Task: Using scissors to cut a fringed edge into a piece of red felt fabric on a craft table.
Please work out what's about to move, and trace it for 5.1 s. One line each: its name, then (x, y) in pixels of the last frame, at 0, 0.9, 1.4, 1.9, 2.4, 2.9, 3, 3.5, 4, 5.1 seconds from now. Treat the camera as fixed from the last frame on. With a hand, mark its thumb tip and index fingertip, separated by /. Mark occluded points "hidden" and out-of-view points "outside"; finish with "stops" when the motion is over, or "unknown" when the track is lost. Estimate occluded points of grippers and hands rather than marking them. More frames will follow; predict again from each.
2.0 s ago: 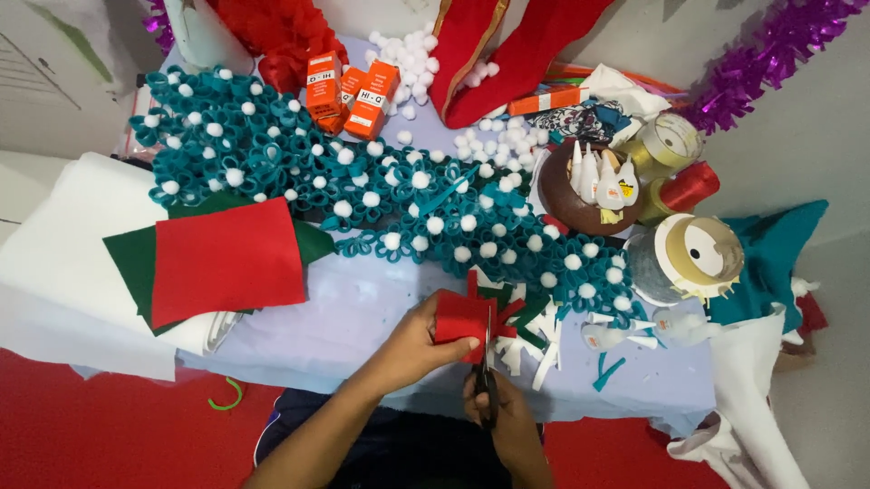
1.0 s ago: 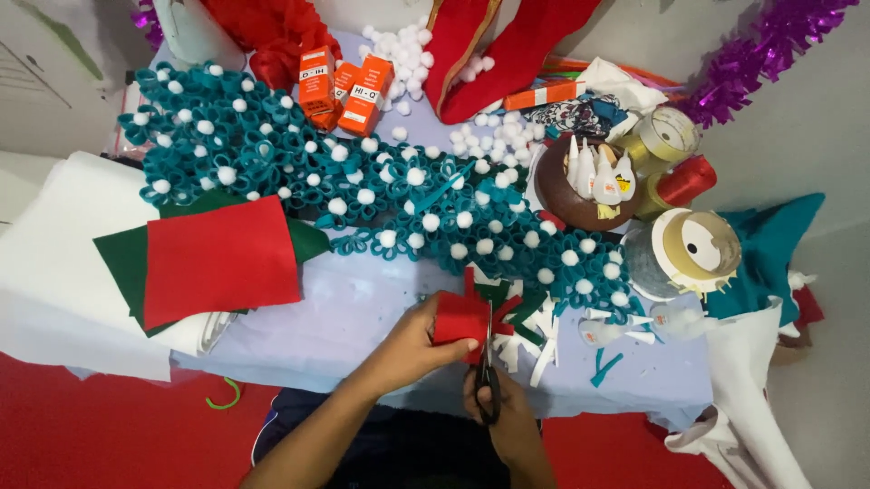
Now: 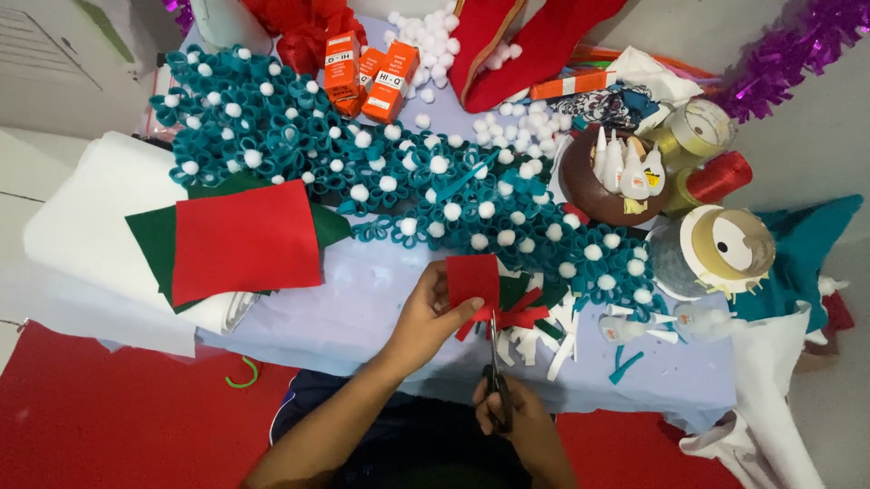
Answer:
small red felt piece: (473, 283) (476, 286) (474, 284) (473, 285) (472, 283) (472, 283) (474, 285) (474, 286) (480, 294) (481, 301)
left hand: (477, 301)/(466, 268) (478, 303)/(465, 273) (477, 301)/(463, 272) (476, 300)/(462, 273) (474, 299)/(461, 272) (475, 299)/(461, 270) (477, 302)/(462, 272) (478, 304)/(465, 274) (483, 312)/(470, 281) (487, 321)/(479, 288)

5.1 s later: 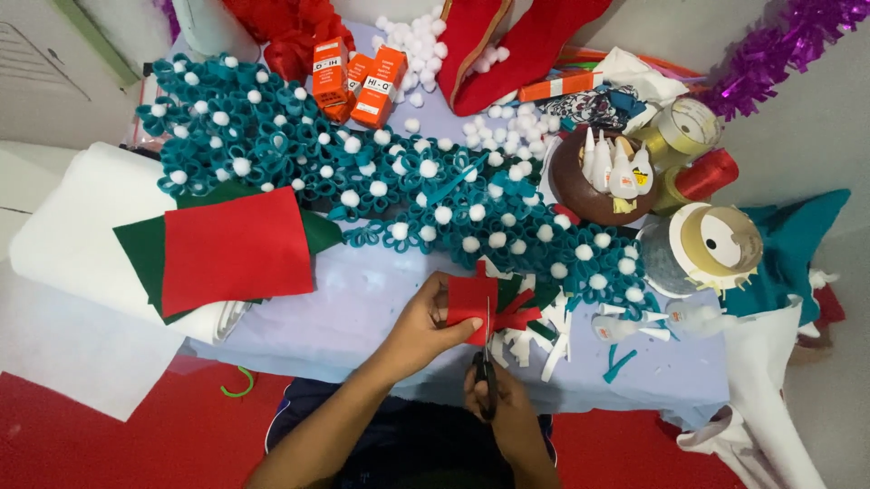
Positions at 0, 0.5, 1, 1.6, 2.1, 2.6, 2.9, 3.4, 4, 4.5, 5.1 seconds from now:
black-handled scissors: (487, 357) (489, 357) (490, 358) (496, 355) (506, 355) (497, 367) (484, 378) (547, 347) (490, 383) (495, 376) (493, 374)
small red felt piece: (472, 304) (474, 310) (473, 310) (476, 320) (475, 301) (467, 284) (474, 294) (469, 290) (474, 293) (481, 304) (479, 300)
left hand: (478, 324)/(469, 291) (482, 332)/(475, 296) (482, 331)/(474, 297) (484, 339)/(478, 306) (478, 319)/(458, 274) (469, 308)/(475, 280) (471, 317)/(481, 278) (471, 315)/(474, 271) (476, 324)/(480, 275) (483, 337)/(490, 286) (481, 333)/(485, 280)
right hand: (475, 374)/(466, 390) (483, 374)/(467, 387) (481, 373)/(470, 390) (494, 377)/(475, 384) (522, 368)/(477, 386) (521, 377)/(469, 405) (469, 403)/(463, 407) (589, 365)/(541, 391) (483, 407)/(469, 414) (493, 403)/(475, 409) (494, 398)/(474, 406)

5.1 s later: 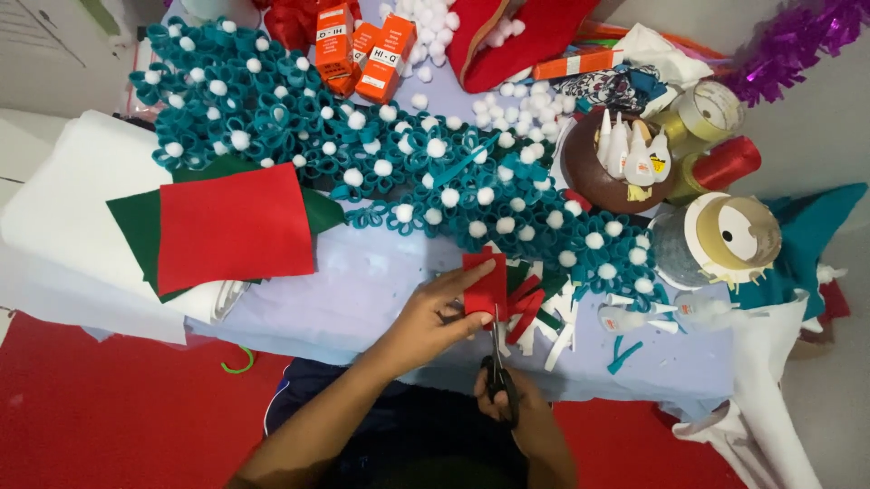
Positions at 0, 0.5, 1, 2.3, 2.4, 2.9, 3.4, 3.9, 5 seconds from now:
black-handled scissors: (496, 361) (495, 360) (493, 358) (494, 355) (494, 355) (498, 354) (496, 352) (500, 347) (502, 342)
small red felt piece: (485, 287) (485, 284) (483, 281) (485, 287) (485, 287) (489, 288) (489, 289) (492, 296) (492, 305)
left hand: (487, 320)/(493, 266) (488, 316)/(493, 259) (486, 315)/(489, 259) (489, 321)/(495, 264) (488, 320)/(494, 263) (493, 327)/(499, 268) (491, 328)/(499, 270) (492, 332)/(503, 277) (494, 338)/(504, 276)
right hand: (497, 386)/(476, 393) (492, 379)/(473, 388) (493, 382)/(473, 392) (494, 374)/(474, 382) (491, 374)/(473, 380) (495, 372)/(474, 381) (494, 369)/(477, 381) (499, 367)/(475, 376) (498, 362)/(478, 372)

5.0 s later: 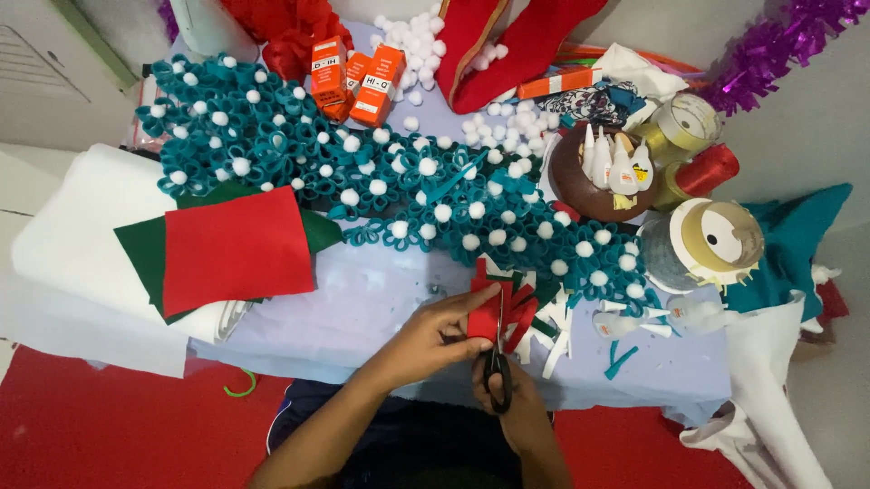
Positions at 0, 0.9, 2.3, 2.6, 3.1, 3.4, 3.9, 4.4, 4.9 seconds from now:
black-handled scissors: (498, 350) (502, 348) (490, 370) (493, 370) (494, 369) (494, 368) (492, 368) (494, 369) (493, 361)
small red felt piece: (485, 314) (489, 319) (486, 296) (486, 295) (485, 293) (484, 292) (480, 290) (486, 294) (488, 300)
left hand: (488, 346)/(496, 286) (490, 351)/(502, 289) (481, 324)/(491, 292) (480, 326)/(490, 285) (480, 325)/(482, 323) (481, 324)/(482, 321) (478, 321)/(480, 273) (480, 327)/(487, 288) (483, 334)/(477, 336)
right hand: (494, 370)/(476, 382) (499, 366)/(480, 374) (481, 390)/(467, 398) (484, 388)/(471, 401) (488, 388)/(475, 399) (491, 387)/(476, 400) (487, 386)/(478, 404) (492, 391)/(475, 406) (491, 381)/(472, 393)

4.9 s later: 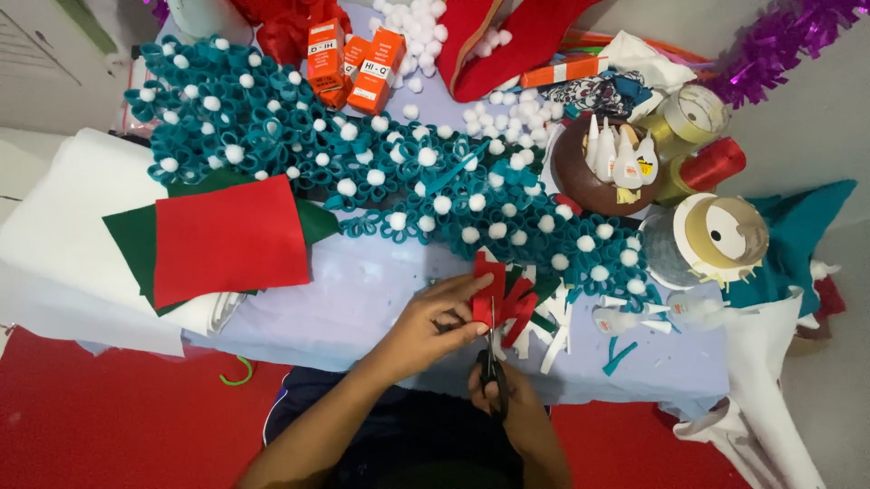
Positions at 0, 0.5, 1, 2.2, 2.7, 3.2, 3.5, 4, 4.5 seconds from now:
black-handled scissors: (492, 356) (490, 354) (491, 355) (497, 340) (498, 339) (497, 341) (503, 342) (512, 336) (490, 383)
small red felt piece: (488, 295) (487, 293) (486, 295) (490, 307) (489, 309) (487, 310) (492, 316) (493, 312) (483, 287)
left hand: (483, 329)/(476, 331) (479, 325)/(486, 275) (483, 329)/(479, 290) (486, 342)/(494, 277) (485, 344)/(493, 279) (485, 342)/(471, 347) (485, 350)/(501, 313) (486, 342)/(500, 285) (479, 318)/(486, 276)
right hand: (489, 376)/(470, 387) (483, 376)/(471, 390) (486, 374)/(469, 381) (495, 362)/(475, 373) (495, 360)/(474, 373) (493, 357)/(477, 369) (500, 361)/(479, 366) (516, 353)/(484, 366) (480, 399)/(465, 411)

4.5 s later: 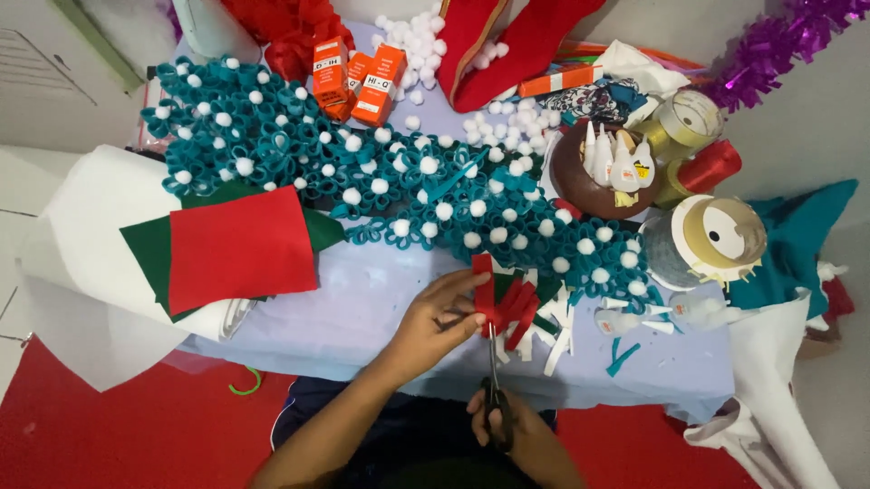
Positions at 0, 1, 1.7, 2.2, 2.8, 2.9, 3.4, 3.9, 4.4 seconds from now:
left hand: (480, 318)/(487, 277) (481, 325)/(494, 296) (481, 325)/(490, 282) (481, 329)/(493, 286) (481, 332)/(494, 287) (480, 331)/(493, 285) (480, 327)/(489, 281) stops

